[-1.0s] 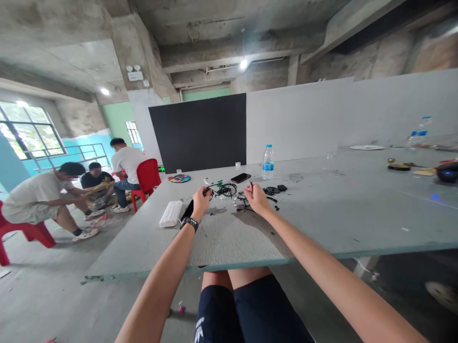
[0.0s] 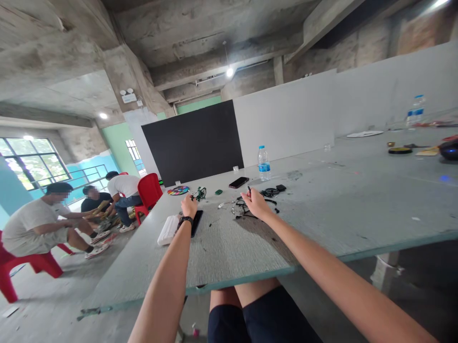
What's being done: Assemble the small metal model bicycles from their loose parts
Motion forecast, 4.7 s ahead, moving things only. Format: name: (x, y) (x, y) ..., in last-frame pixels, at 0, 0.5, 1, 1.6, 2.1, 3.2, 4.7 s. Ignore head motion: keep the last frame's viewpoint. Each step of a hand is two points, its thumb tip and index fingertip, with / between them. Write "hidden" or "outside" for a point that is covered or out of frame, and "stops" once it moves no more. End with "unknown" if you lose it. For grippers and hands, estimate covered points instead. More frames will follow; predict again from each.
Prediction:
black model bicycle frame: (240, 204) (240, 204) (240, 204) (240, 204) (240, 204) (235, 203) (227, 207)
small black screwdriver: (249, 191) (249, 192) (246, 193) (249, 197) (252, 200) hidden hidden
left hand: (194, 198)/(193, 196) (194, 196)/(192, 196) (209, 193)/(208, 190) (216, 217)/(214, 212) (222, 218)/(224, 218) (227, 213)/(223, 198) (223, 208)/(227, 201)
right hand: (242, 192)/(249, 198) (241, 193)/(248, 198) (245, 191)/(245, 201) (264, 191)/(268, 196) (253, 204)/(253, 207) (243, 203)/(237, 205) (235, 210)/(229, 209)

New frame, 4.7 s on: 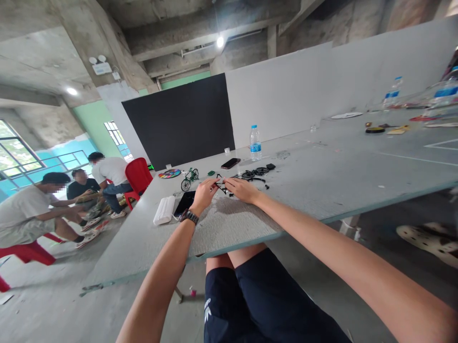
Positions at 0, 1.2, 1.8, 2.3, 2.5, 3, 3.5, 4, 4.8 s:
black model bicycle frame: (222, 185) (207, 180) (206, 179) (208, 180) (209, 180) (208, 179) (208, 180) (210, 182) (217, 187)
small black screwdriver: hidden (228, 184) (222, 183) (217, 182) (218, 182) (223, 174) (230, 170) (229, 170) (226, 171)
left hand: (217, 187)/(221, 180) (206, 179)/(206, 179) (204, 177)/(204, 178) (207, 178)/(207, 179) (208, 179)/(207, 180) (207, 178)/(206, 180) (207, 179)/(206, 181) (209, 180)/(208, 181) (218, 186)/(217, 188)
right hand: (229, 188)/(223, 188) (227, 191)/(228, 188) (214, 186)/(212, 184) (221, 186)/(218, 186) (222, 186)/(219, 186) (223, 180)/(224, 181) (219, 175)/(230, 176) stops

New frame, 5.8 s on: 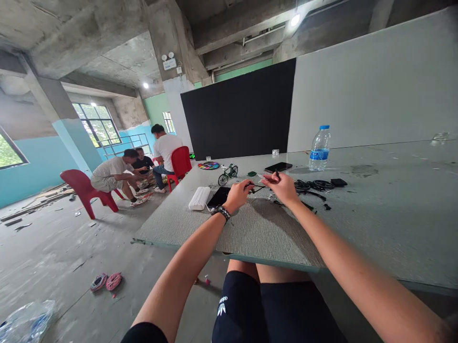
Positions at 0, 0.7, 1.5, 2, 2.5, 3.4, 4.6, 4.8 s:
small black screwdriver: (276, 175) (268, 178) (266, 180) (266, 179) (268, 177) (270, 177) (268, 181) (270, 181)
left hand: (253, 185)/(256, 187) (250, 185)/(252, 186) (250, 186)/(252, 183) (251, 187)/(252, 186) (252, 188)/(253, 186) (252, 189)/(255, 188) (248, 186)/(246, 186) (250, 187)/(249, 187)
right hand: (259, 179)/(277, 182) (254, 183)/(269, 187) (254, 185)/(270, 188) (255, 185)/(270, 187) (255, 181)/(269, 185) (257, 179)/(271, 184) (264, 178)/(262, 186) (262, 180)/(260, 179)

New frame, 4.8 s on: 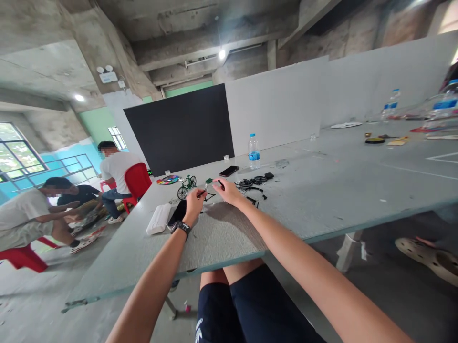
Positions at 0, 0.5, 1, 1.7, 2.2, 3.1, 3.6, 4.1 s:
left hand: (206, 193)/(206, 193) (209, 195)/(210, 191) (209, 194)/(210, 190) (204, 190)/(204, 189) (203, 188)/(203, 188) stops
right hand: (213, 184)/(213, 183) (208, 188)/(208, 189) (209, 186)/(209, 187) (213, 183)/(213, 189) (221, 184)/(223, 188) (210, 191)/(214, 195) stops

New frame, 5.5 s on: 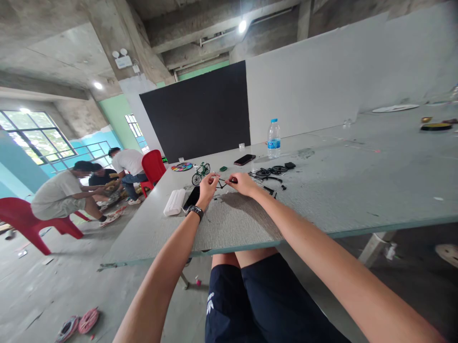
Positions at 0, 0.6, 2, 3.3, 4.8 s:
small black screwdriver: (233, 180) (232, 181) (232, 179) (241, 179) (245, 179)
right hand: (224, 182)/(229, 184) (224, 183)/(228, 185) (225, 181)/(229, 183) (237, 181)/(237, 181) (243, 183)/(243, 182)

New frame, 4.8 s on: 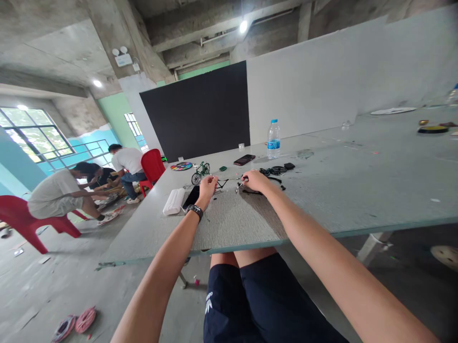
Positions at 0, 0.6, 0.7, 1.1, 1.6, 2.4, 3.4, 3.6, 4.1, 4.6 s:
small black screwdriver: (245, 179) (244, 180) (244, 178) hidden hidden (238, 175) (237, 174) (239, 173) (240, 175) (238, 182)
left hand: (218, 177)/(217, 182) (219, 177)/(217, 182) (219, 177)/(217, 182) (217, 178)/(217, 182) (228, 185)/(228, 183) (230, 187)/(230, 186) (228, 182)/(228, 180) (224, 178)/(223, 179) (216, 175)/(216, 177) (212, 174)/(213, 177)
right hand: (243, 183)/(242, 182) (239, 183)/(244, 184) (242, 180)/(244, 181) (244, 183)/(246, 183) (244, 182)/(245, 182) (235, 176)/(235, 177) (231, 173)/(232, 176) (235, 172)/(234, 175) (238, 176)/(238, 175) (234, 186)/(235, 187)

